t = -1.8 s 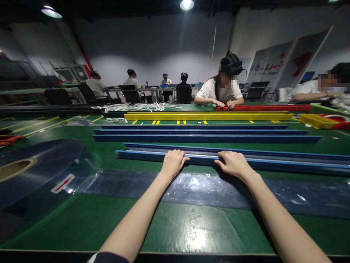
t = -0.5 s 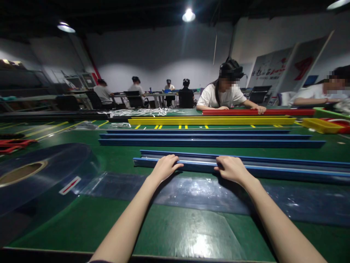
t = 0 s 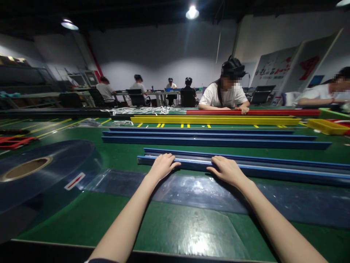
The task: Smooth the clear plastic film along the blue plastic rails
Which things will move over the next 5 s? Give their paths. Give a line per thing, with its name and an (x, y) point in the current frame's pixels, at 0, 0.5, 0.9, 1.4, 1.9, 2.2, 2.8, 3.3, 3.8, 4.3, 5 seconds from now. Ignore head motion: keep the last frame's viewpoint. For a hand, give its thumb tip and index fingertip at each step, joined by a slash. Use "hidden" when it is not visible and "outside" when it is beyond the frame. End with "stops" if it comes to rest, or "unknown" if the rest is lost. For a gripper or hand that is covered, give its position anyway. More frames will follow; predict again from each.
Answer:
blue plastic rail: (241, 165) (233, 167) (228, 168) (228, 168) (230, 167) (231, 168) (239, 168) (242, 167) (237, 164) (226, 161) (222, 156)
left hand: (180, 164)/(174, 163) (180, 164)/(174, 163) (179, 166)/(172, 165) (169, 158)/(163, 166) (163, 154)/(160, 159) (176, 156)/(177, 153) (196, 158)/(194, 154) (211, 158)/(207, 159) (196, 154)/(194, 154) (166, 148)/(168, 147) (168, 148)/(168, 147)
right hand: (209, 167)/(213, 167) (208, 166)/(211, 167) (214, 169)/(218, 170) (212, 170)/(216, 169) (216, 158)/(219, 158) (217, 158)/(220, 160) (217, 158)/(220, 161) (218, 157)/(219, 160) (219, 156)/(220, 156) (220, 158)/(221, 152) (221, 158)/(225, 149)

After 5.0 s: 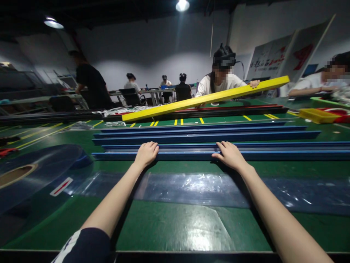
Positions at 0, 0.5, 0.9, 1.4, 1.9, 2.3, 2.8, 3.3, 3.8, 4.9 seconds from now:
blue plastic rail: (213, 152) (210, 151) (208, 146) (206, 144) (205, 142) (204, 141) (201, 140) (199, 138) (212, 138) (212, 138)
blue plastic rail: (200, 129) (200, 129) (200, 129) (200, 129) (200, 129) (200, 129) (200, 129) (200, 129) (200, 129) (192, 123)
left hand: (158, 147)/(159, 146) (182, 144)/(180, 143) (182, 141)/(181, 138) (181, 140)/(182, 135) (181, 139)/(182, 136) (181, 138)/(182, 134) (181, 137)/(182, 133) (182, 136)/(182, 132) (185, 125)/(186, 122) (189, 124)/(186, 124)
right hand: (212, 154)/(217, 144) (200, 152)/(206, 141) (197, 149)/(203, 138) (196, 147)/(203, 136) (198, 144)/(203, 136) (197, 142)/(202, 135) (198, 140)/(201, 133) (197, 138)/(200, 132) (199, 125)/(198, 121) (197, 124)/(204, 125)

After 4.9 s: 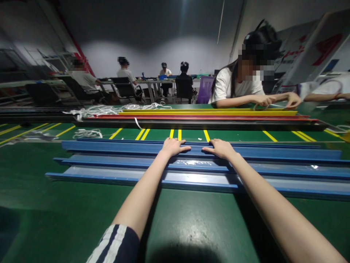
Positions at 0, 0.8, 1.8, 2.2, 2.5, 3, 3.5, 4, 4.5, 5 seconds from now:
blue plastic rail: (196, 150) (205, 151) (224, 223) (226, 223) (220, 221) (193, 212) (167, 208) (146, 215) (130, 218) (115, 221)
left hand: (191, 148)/(185, 142) (195, 155)/(190, 136) (226, 243)/(208, 196) (226, 242)/(208, 198) (211, 236)/(197, 197) (169, 222)/(163, 193) (133, 213)/(134, 188) (175, 214)/(180, 198) (212, 209)/(209, 198) (197, 206)/(198, 195)
right hand: (202, 149)/(211, 146) (216, 155)/(225, 138) (255, 233)/(266, 206) (253, 234)/(261, 206) (237, 232)/(243, 203) (203, 229)/(207, 198) (264, 207)/(261, 201) (252, 201)/(250, 206) (222, 199)/(222, 201) (239, 202)/(238, 203)

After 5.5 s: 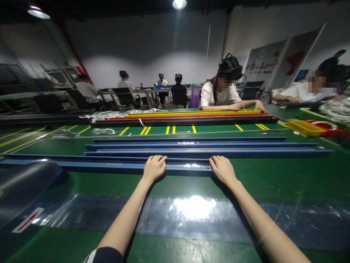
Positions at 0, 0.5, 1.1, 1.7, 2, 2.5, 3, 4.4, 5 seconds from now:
blue plastic rail: (126, 165) (117, 174) (110, 186) (116, 185) (120, 185) (115, 189) stops
clear plastic film strip: (196, 216) (196, 216) (196, 216) (185, 216) (187, 212) (188, 186) (185, 172) (187, 167) (188, 167)
left hand: (164, 161)/(167, 158) (180, 167)/(182, 161) (184, 172)/(186, 165) (185, 172)/(187, 165) (185, 168)/(187, 164) (179, 178)/(171, 181) (160, 170)/(157, 171) (169, 160)/(166, 154) (173, 162)/(170, 155)
right hand: (211, 159)/(212, 162) (211, 161)/(212, 158) (202, 183)/(207, 185) (213, 208)/(213, 198) (212, 203)/(213, 199) (216, 176)/(211, 177) (222, 165)/(220, 162) (207, 172)/(205, 163) (208, 172)/(208, 163)

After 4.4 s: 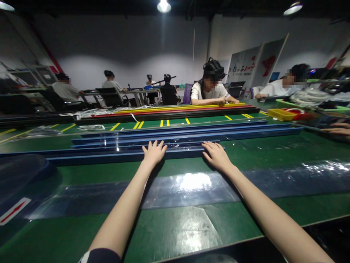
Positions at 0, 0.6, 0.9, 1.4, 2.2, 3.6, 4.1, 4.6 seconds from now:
blue plastic rail: (120, 156) (120, 156) (120, 156) (120, 156) (130, 154) (134, 154) stops
clear plastic film strip: (185, 149) (186, 149) (184, 150) (189, 149) (187, 148) (176, 150) (170, 150) (165, 150)
left hand: (166, 146)/(163, 141) (171, 147)/(167, 142) (170, 146)/(164, 144) (192, 156)/(190, 148) (192, 157)/(193, 150) stops
right hand: (204, 152)/(201, 145) (205, 152)/(204, 145) (200, 157)/(197, 148) (200, 154)/(198, 145) (202, 152)/(199, 148) (204, 157)/(200, 151) (204, 156)/(202, 151) (208, 152)/(208, 152)

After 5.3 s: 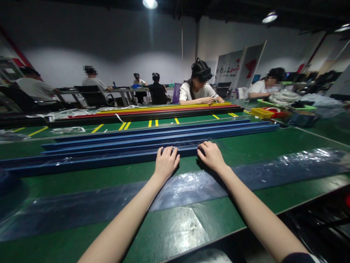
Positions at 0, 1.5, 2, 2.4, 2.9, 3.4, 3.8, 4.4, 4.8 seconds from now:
clear plastic film strip: (148, 152) (134, 152) stops
right hand: (198, 150)/(198, 150) (200, 152)/(199, 148) (207, 151)/(204, 148) (210, 149)/(207, 147) stops

